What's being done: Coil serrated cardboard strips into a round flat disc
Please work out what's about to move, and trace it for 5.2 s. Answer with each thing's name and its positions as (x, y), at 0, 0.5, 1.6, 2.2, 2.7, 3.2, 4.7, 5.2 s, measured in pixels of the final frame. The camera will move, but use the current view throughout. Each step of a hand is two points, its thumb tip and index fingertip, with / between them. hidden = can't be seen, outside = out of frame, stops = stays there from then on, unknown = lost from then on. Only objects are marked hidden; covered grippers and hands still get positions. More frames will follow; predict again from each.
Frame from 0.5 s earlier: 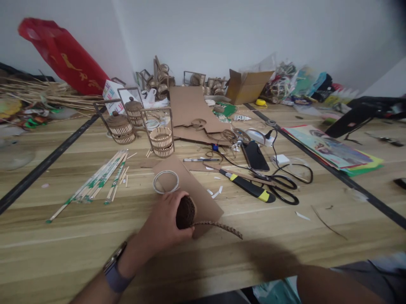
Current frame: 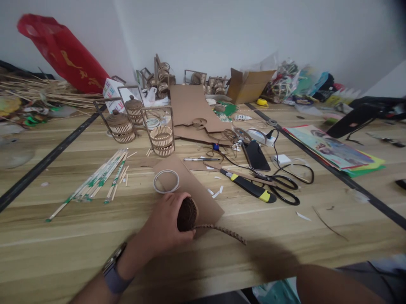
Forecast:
coiled corrugated cardboard disc: (187, 214) (195, 244) (189, 229) (188, 222) (191, 223) (192, 221) (197, 231) (194, 229)
white double-sided tape roll: (166, 182) (166, 182) (190, 191) (185, 186) (185, 186) (184, 186) (194, 189) (193, 189)
left hand: (189, 229)/(191, 200) (191, 271)/(207, 227) (186, 253)/(196, 210) (186, 241)/(192, 203) (191, 239)/(196, 203) (191, 238)/(194, 202) (197, 254)/(200, 208) (189, 241)/(198, 206)

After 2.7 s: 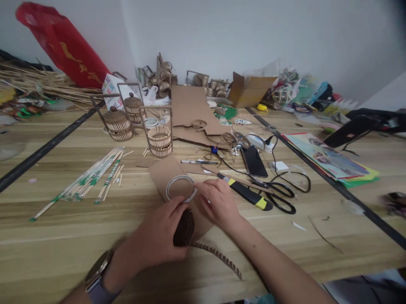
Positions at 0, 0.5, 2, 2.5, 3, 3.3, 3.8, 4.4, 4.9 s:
coiled corrugated cardboard disc: (185, 228) (185, 226) (190, 237) (187, 234) (188, 233) (185, 238) (178, 213) (181, 218) (182, 217)
white double-sided tape roll: (181, 189) (180, 189) (189, 193) (188, 193) (188, 191) (188, 194) (169, 188) stops
small piece of white tape: hidden hidden hidden hidden hidden (216, 180) (213, 185) (192, 196) (191, 197)
left hand: (184, 245)/(190, 207) (183, 244)/(188, 206) (189, 262)/(195, 212) (181, 247)/(193, 210) (182, 243)/(195, 209) (178, 245)/(193, 211) (180, 221)/(182, 192) (177, 227)/(186, 198) (178, 227)/(186, 199)
right hand: (203, 192)/(194, 184) (201, 194)/(190, 186) (207, 199)/(215, 188) (208, 199)/(213, 193) (207, 194)/(215, 188) (218, 182)/(227, 179) (214, 183)/(220, 176) (195, 196)/(197, 183) (193, 201)/(195, 186)

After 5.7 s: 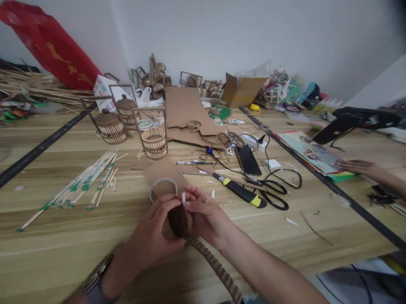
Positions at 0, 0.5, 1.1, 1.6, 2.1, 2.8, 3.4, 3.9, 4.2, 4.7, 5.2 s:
coiled corrugated cardboard disc: (179, 220) (179, 222) (180, 221) (177, 220) (183, 225) (184, 220) (163, 201) (172, 206) (173, 204) (173, 206) (176, 206)
small piece of white tape: (184, 200) (183, 204) (182, 203) (179, 203) (182, 206) (187, 209) hidden hidden hidden hidden hidden
left hand: (174, 230)/(182, 203) (173, 229)/(181, 208) (175, 225)/(179, 217) (175, 223)/(175, 223) (176, 227)/(180, 226) (179, 224)/(182, 222) (166, 208)/(161, 181) (174, 206)/(174, 188) (173, 207)/(176, 189) (168, 212)/(184, 200) (181, 217)/(179, 187)
right hand: (185, 207)/(187, 188) (183, 206)/(187, 186) (182, 207)/(185, 187) (179, 209)/(181, 181) (183, 211)/(183, 194) (191, 200)/(183, 193) (180, 209)/(175, 200) (177, 210)/(178, 216) (178, 208)/(192, 224) (180, 210)/(187, 219) (184, 205)/(195, 215)

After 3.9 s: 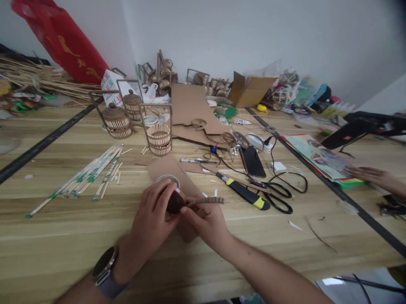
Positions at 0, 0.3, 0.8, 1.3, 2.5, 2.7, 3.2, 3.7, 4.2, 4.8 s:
coiled corrugated cardboard disc: (175, 202) (176, 200) (176, 203) (179, 203) (175, 205) (172, 168) (159, 128) (157, 128) (170, 198) (168, 200)
left hand: (177, 202)/(178, 184) (176, 203)/(180, 186) (171, 208)/(187, 197) (183, 214)/(183, 184) (170, 206)/(181, 186) (167, 193)/(162, 171) (173, 200)/(174, 184) (172, 201)/(176, 187) (174, 204)/(167, 174) (175, 206)/(174, 182)
right hand: (180, 207)/(180, 213) (181, 205)/(194, 221) (183, 207)/(189, 216) (186, 202)/(198, 212) (179, 203)/(184, 203) (177, 170)/(185, 177) (164, 128)/(164, 129) (164, 128)/(164, 130) (173, 199)/(183, 200) (186, 202)/(187, 202)

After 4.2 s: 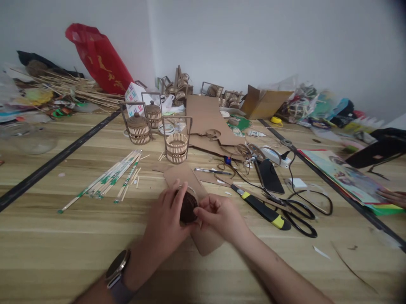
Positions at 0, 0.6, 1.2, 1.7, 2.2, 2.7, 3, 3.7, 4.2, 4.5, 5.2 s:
coiled corrugated cardboard disc: (188, 208) (187, 210) (187, 210) (191, 213) (193, 211) (190, 212) (191, 215) (192, 219) (193, 222) (194, 222) (196, 226)
small piece of white tape: hidden hidden hidden hidden hidden (201, 216) (202, 220) (202, 226) (204, 229) (204, 230) (206, 235)
left hand: (190, 214)/(187, 183) (191, 216)/(192, 192) (188, 216)/(191, 191) (194, 223)/(195, 193) (195, 221)/(196, 190) (195, 221)/(191, 193) (196, 223)/(192, 196) (197, 227)/(195, 201) (194, 229)/(195, 202) (195, 231)/(195, 203) (197, 234)/(197, 205)
right hand: (192, 209)/(201, 211) (205, 213)/(206, 214) (202, 217)/(204, 216) (197, 223)/(200, 204) (198, 219)/(200, 200) (206, 208)/(203, 200) (243, 195)/(237, 196) (277, 183)/(274, 183) (245, 156)/(244, 157) (249, 165)/(248, 166) (273, 194)/(268, 194)

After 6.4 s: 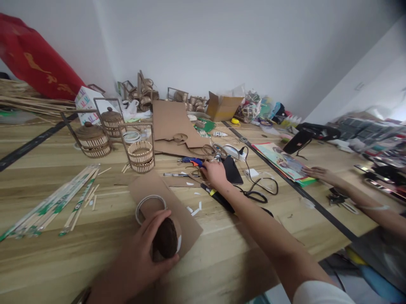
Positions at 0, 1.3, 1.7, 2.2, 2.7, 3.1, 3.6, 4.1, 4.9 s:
coiled corrugated cardboard disc: (167, 237) (158, 223) stops
small piece of white tape: (179, 244) (170, 218) stops
left hand: (167, 248)/(169, 214) (167, 232)/(158, 204) stops
right hand: (202, 168)/(203, 168) (175, 229)/(171, 227) (174, 228)/(172, 231) (175, 228)/(174, 234) (177, 227)/(173, 226) (176, 227)/(173, 226) (175, 228)/(172, 224) (176, 228)/(171, 224) (178, 226)/(172, 224)

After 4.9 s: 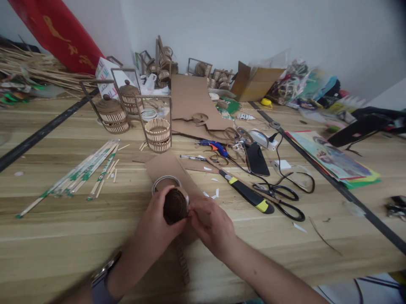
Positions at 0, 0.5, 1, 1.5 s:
right hand: (194, 211)/(189, 209) (195, 211)/(189, 208) (198, 212)/(193, 213) (221, 188)/(219, 187)

